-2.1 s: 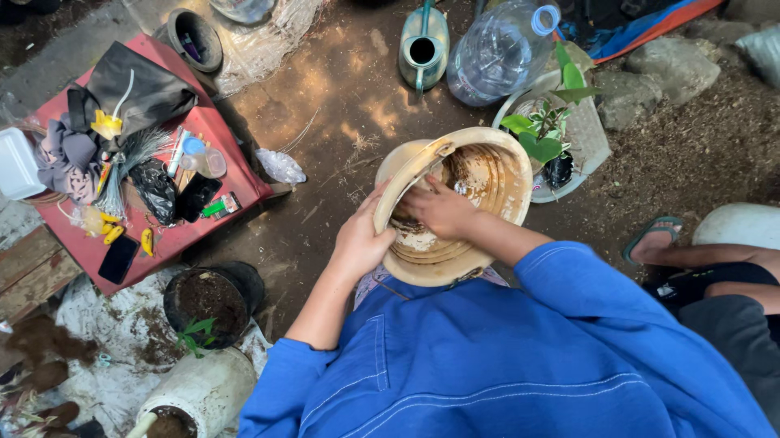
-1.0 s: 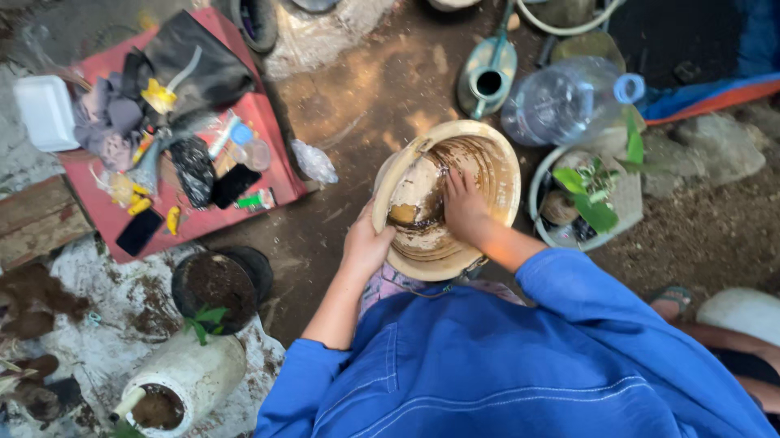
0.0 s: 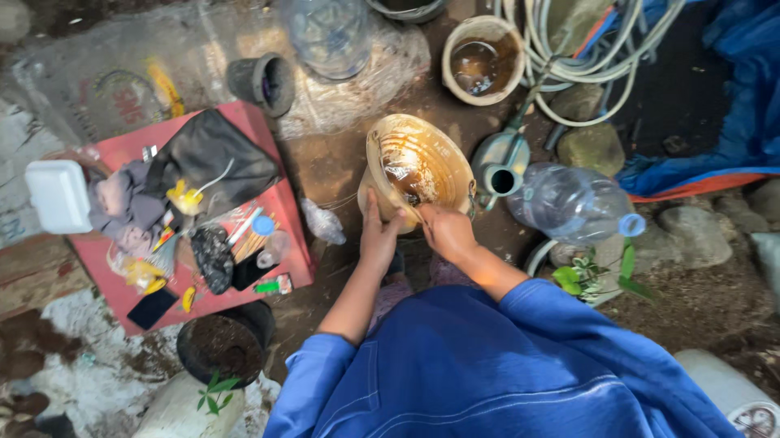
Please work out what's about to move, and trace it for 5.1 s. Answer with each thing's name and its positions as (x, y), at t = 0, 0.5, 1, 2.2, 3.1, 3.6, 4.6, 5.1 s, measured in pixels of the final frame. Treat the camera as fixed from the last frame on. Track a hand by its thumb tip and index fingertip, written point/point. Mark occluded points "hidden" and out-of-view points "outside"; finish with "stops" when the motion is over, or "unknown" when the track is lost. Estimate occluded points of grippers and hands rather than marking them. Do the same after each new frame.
stained beige bucket with wire handle: (418, 170) (458, 103) (499, 52) (330, 154) (352, 151) (341, 158) (350, 215) (347, 217)
large clear water jug with label: (327, 34) (327, 34) (327, 34) (327, 34) (342, 33) (351, 32) (355, 82) (352, 84)
left hand: (404, 208)/(367, 187) (389, 214)/(378, 201) (390, 213)/(381, 203) (330, 215)/(318, 204) (352, 192)/(352, 189) (342, 201)/(345, 194) (351, 243)/(348, 241) (344, 240)/(342, 240)
right hand: (423, 223)/(422, 217) (490, 111)/(485, 101) (536, 65)/(529, 41) (392, 179)/(391, 181) unknown

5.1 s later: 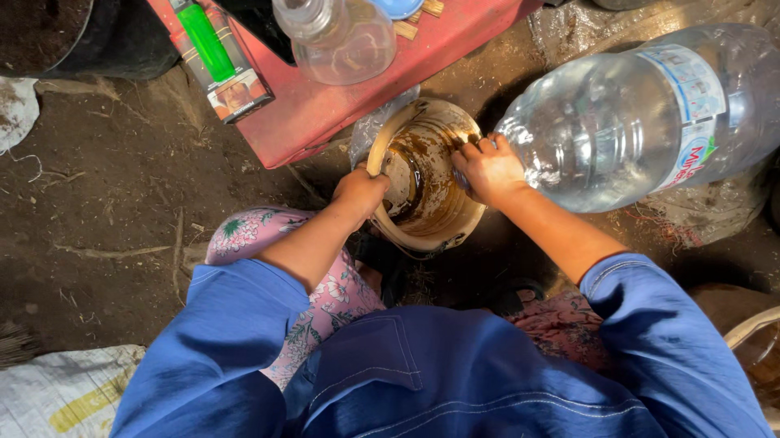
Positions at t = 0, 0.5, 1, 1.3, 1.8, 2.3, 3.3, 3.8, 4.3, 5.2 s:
stained beige bucket with wire handle: (425, 174) (419, 177) (415, 172) (412, 171) (409, 171) (408, 171) (426, 168) (520, 149) (548, 159) (534, 156)
large clear water jug with label: (628, 119) (614, 125) (614, 122) (611, 122) (608, 124) (608, 124) (644, 116) outside outside outside
left hand: (385, 181)/(380, 174) (384, 180)/(374, 169) (374, 171)/(372, 160) (371, 169)/(367, 155) (367, 172)/(363, 158) (368, 168)/(362, 157) (374, 169)/(377, 163) (439, 166)/(449, 152) (490, 169)/(496, 153) (481, 160)/(471, 156)
right hand: (470, 186)/(460, 158) (465, 197)/(451, 162) (465, 192)/(453, 157) (461, 188)/(448, 157) (456, 187)/(447, 155) (458, 187)/(449, 157) (482, 184)/(476, 152) (702, 134)/(743, 78) unknown

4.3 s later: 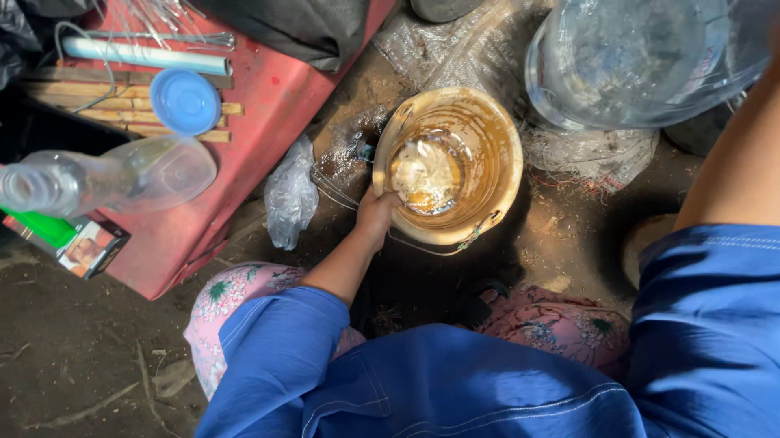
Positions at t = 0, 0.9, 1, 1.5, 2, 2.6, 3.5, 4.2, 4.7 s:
large clear water jug with label: (601, 61) (631, 51) (627, 48) (621, 71) stops
small clear spray bottle without top: (116, 178) (116, 178) (116, 178) (116, 178) (146, 234) (447, 184) (436, 178) (426, 170) (420, 140)
clear plastic cup: hidden hidden hidden hidden hidden hidden (685, 263) (674, 297) hidden
left hand: (397, 195)/(399, 178) (390, 189)/(383, 186) (386, 182)/(369, 176) (270, 239)/(188, 241) (179, 240)/(106, 223) (440, 194)/(443, 167) (428, 192)/(432, 164) (426, 186)/(426, 156) (427, 156)/(417, 123)

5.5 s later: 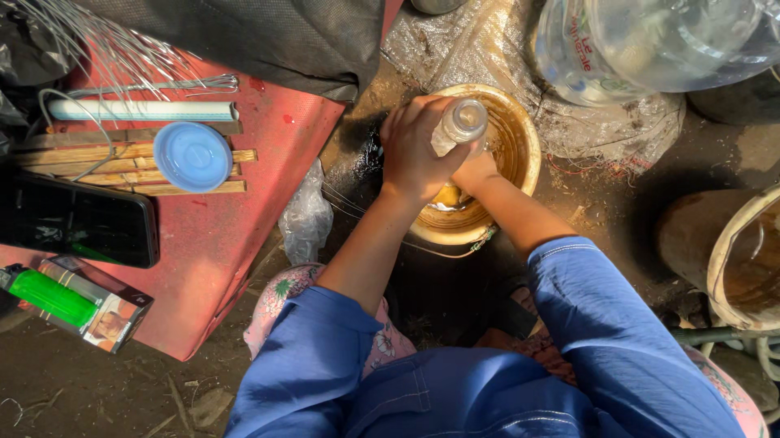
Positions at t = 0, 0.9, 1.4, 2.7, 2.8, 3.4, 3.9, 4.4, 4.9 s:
small clear spray bottle without top: (457, 127) (445, 134) (472, 158) (470, 155) stops
clear plastic cup: hidden (532, 158) (533, 102) (525, 96) (525, 96) (529, 92) (526, 90) (526, 87) (515, 100)
left hand: (469, 144)/(456, 99) (451, 150)/(445, 111) (476, 173)/(470, 133) stops
right hand: (439, 160)/(442, 144) (557, 146)/(563, 152) (560, 117)/(571, 126) (534, 136)/(566, 148) (534, 136)/(566, 149) (536, 137)/(566, 147) (530, 141)/(563, 152) (526, 145)/(552, 153) (519, 163)/(542, 167)

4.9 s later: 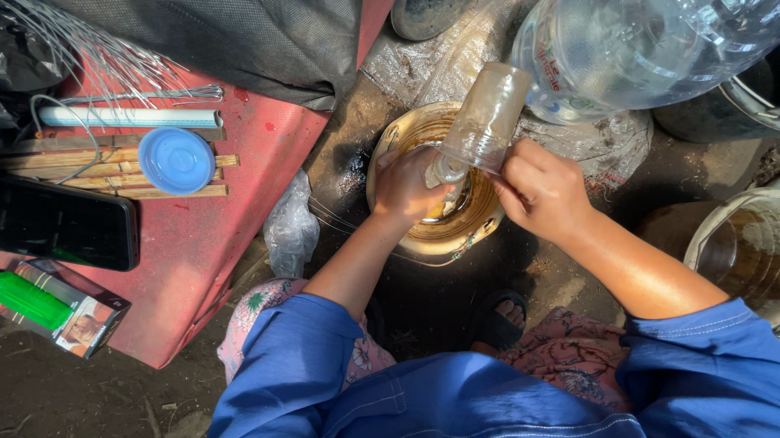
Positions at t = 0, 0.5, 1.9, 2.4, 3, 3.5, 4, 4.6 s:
small clear spray bottle without top: (445, 170) (429, 162) (435, 153) (436, 160) (447, 170) stops
clear plastic cup: (486, 118) (481, 135) (456, 209) (519, 144) (492, 116) (491, 111) (494, 103) (495, 100)
left hand: (453, 187)/(445, 153) (437, 183)/(430, 144) (442, 168)/(433, 130) (442, 178)/(434, 141) (455, 190)/(441, 151) stops
right hand: (493, 177)/(514, 180) (488, 173)/(487, 166) (468, 204)/(479, 196) (555, 144)/(562, 149) (513, 144)/(536, 152) (508, 149)/(533, 155) stops

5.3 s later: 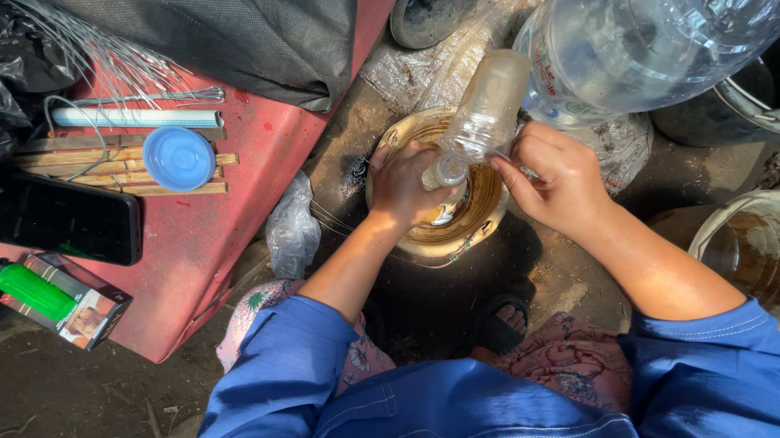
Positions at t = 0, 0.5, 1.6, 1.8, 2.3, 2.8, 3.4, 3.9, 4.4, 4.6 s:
small clear spray bottle without top: (445, 173) (441, 173) (429, 166) (431, 164) (431, 159) (426, 158) (440, 167) stops
clear plastic cup: (489, 106) (479, 121) hidden hidden (435, 215) (510, 166) (484, 116) (484, 114) (485, 108) (485, 106)
left hand: (454, 192)/(442, 156) (452, 190)/(437, 154) (440, 186)/(428, 148) (439, 183)/(429, 146) (436, 176)/(429, 139) (438, 179)/(423, 141) (449, 187)/(437, 151) stops
right hand: (495, 162)/(519, 168) (494, 186)/(514, 185) (424, 184)/(419, 166) (431, 191)/(422, 172) (445, 212)/(450, 203) (539, 160)/(546, 164) (501, 147)/(525, 154) (497, 153)/(523, 158) stops

